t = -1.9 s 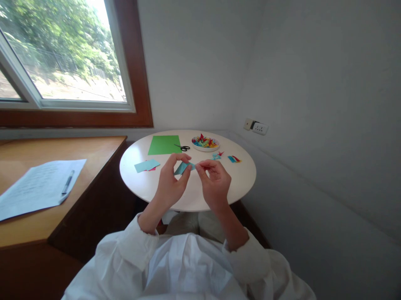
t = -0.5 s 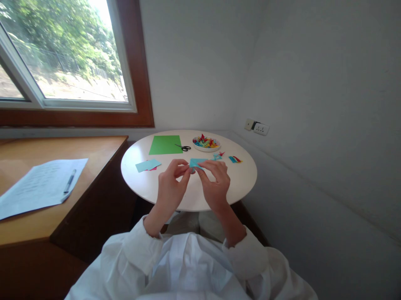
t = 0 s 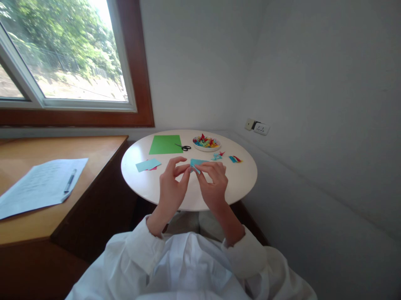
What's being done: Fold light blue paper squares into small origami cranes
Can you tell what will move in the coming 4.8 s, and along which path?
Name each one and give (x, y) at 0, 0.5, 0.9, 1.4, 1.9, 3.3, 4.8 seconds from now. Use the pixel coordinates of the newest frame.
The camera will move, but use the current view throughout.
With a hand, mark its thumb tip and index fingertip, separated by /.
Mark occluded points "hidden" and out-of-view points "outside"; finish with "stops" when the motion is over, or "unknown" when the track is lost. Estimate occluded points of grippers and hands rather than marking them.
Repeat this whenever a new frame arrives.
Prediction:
light blue folded origami paper: (197, 165) (196, 165) (196, 165) (199, 171) (197, 174) (195, 171) (194, 173)
left hand: (191, 169)/(186, 161) (192, 168)/(186, 162) (191, 168)/(185, 161) (191, 172)/(191, 168) (195, 175)/(192, 172) (194, 170)/(192, 171) (195, 171)/(185, 172)
right hand: (197, 168)/(193, 169) (196, 171)/(188, 168) (197, 174)/(188, 169) (202, 171)/(202, 169) (199, 173)/(201, 174) (199, 170)/(199, 172) (197, 171)/(198, 171)

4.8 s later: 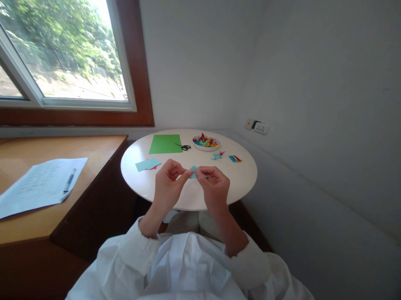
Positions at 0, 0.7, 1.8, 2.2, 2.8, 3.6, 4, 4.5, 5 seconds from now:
light blue folded origami paper: (194, 172) (191, 175) (189, 174) (190, 172) (193, 171) (194, 172) (194, 170) (192, 168) (186, 169)
left hand: (194, 170)/(185, 171) (191, 170)/(189, 172) (188, 169)/(186, 172) (191, 170)/(187, 170) (190, 170)/(187, 170) (190, 170)/(188, 170) (191, 171)/(189, 170) (192, 172)/(191, 177) (185, 167)/(186, 167)
right hand: (197, 170)/(198, 171) (193, 172)/(193, 171) (191, 172)/(194, 168) (192, 172)/(196, 167) (189, 173)/(189, 173) (189, 173)/(188, 174) (188, 173)/(187, 175) (188, 176)/(186, 180) (197, 175)/(197, 169)

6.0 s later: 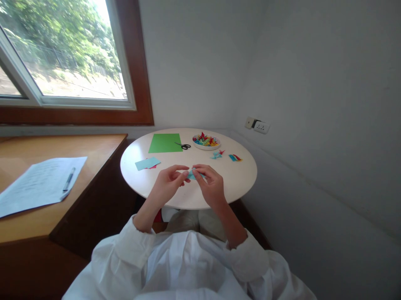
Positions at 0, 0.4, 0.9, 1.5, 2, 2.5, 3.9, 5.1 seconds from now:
light blue folded origami paper: (191, 175) (192, 171) (194, 171) (196, 171) stops
right hand: (194, 172)/(191, 173) (194, 173)/(192, 172) (195, 174)/(195, 171) (196, 169)/(194, 170) (196, 167)/(196, 170) (198, 169)/(198, 172) (200, 170)/(199, 169) unknown

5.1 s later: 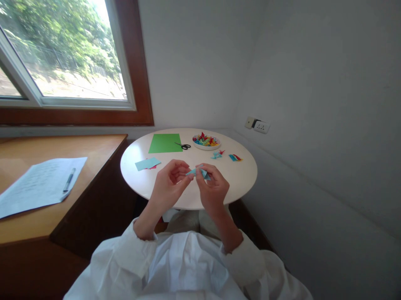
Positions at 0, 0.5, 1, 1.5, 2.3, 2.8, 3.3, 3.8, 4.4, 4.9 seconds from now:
light blue folded origami paper: (198, 172) (199, 173) (200, 174) (192, 169) (188, 171) (187, 171) (183, 175) stops
left hand: (195, 175)/(188, 169) (195, 173)/(186, 172) (195, 174)/(186, 171) (187, 171)/(181, 170) stops

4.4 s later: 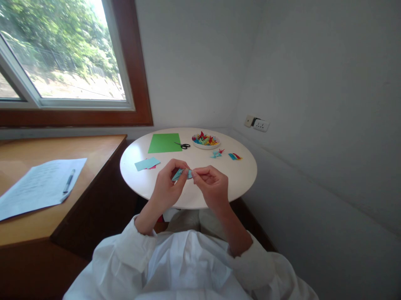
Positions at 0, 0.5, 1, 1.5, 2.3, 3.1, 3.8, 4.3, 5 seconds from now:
left hand: (187, 170)/(186, 172) (188, 170)/(187, 173) (189, 171)/(186, 173) (187, 170)/(185, 172) (185, 174)/(190, 164) (183, 175)/(191, 172) (184, 174)/(183, 175) (185, 177)/(185, 176) (185, 176)/(187, 174)
right hand: (191, 174)/(193, 174) (192, 172)/(194, 173) (192, 173)/(194, 174) (193, 171)/(197, 167) (191, 172)/(195, 167) (188, 173)/(194, 164) (190, 174)/(194, 162) (191, 173)/(191, 172) (192, 176)/(186, 177)

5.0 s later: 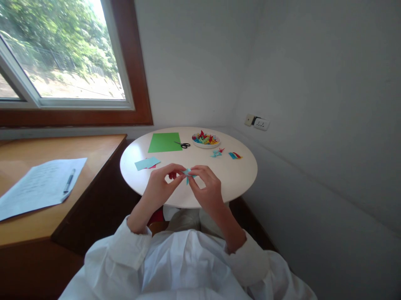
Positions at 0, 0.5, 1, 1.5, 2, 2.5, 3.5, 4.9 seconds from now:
left hand: (185, 175)/(187, 173) (185, 177)/(184, 179) (185, 177)/(184, 179) (186, 175)/(185, 176) (186, 174)/(185, 173) (186, 176)/(185, 177) (184, 174)/(181, 174) (186, 172)/(177, 172)

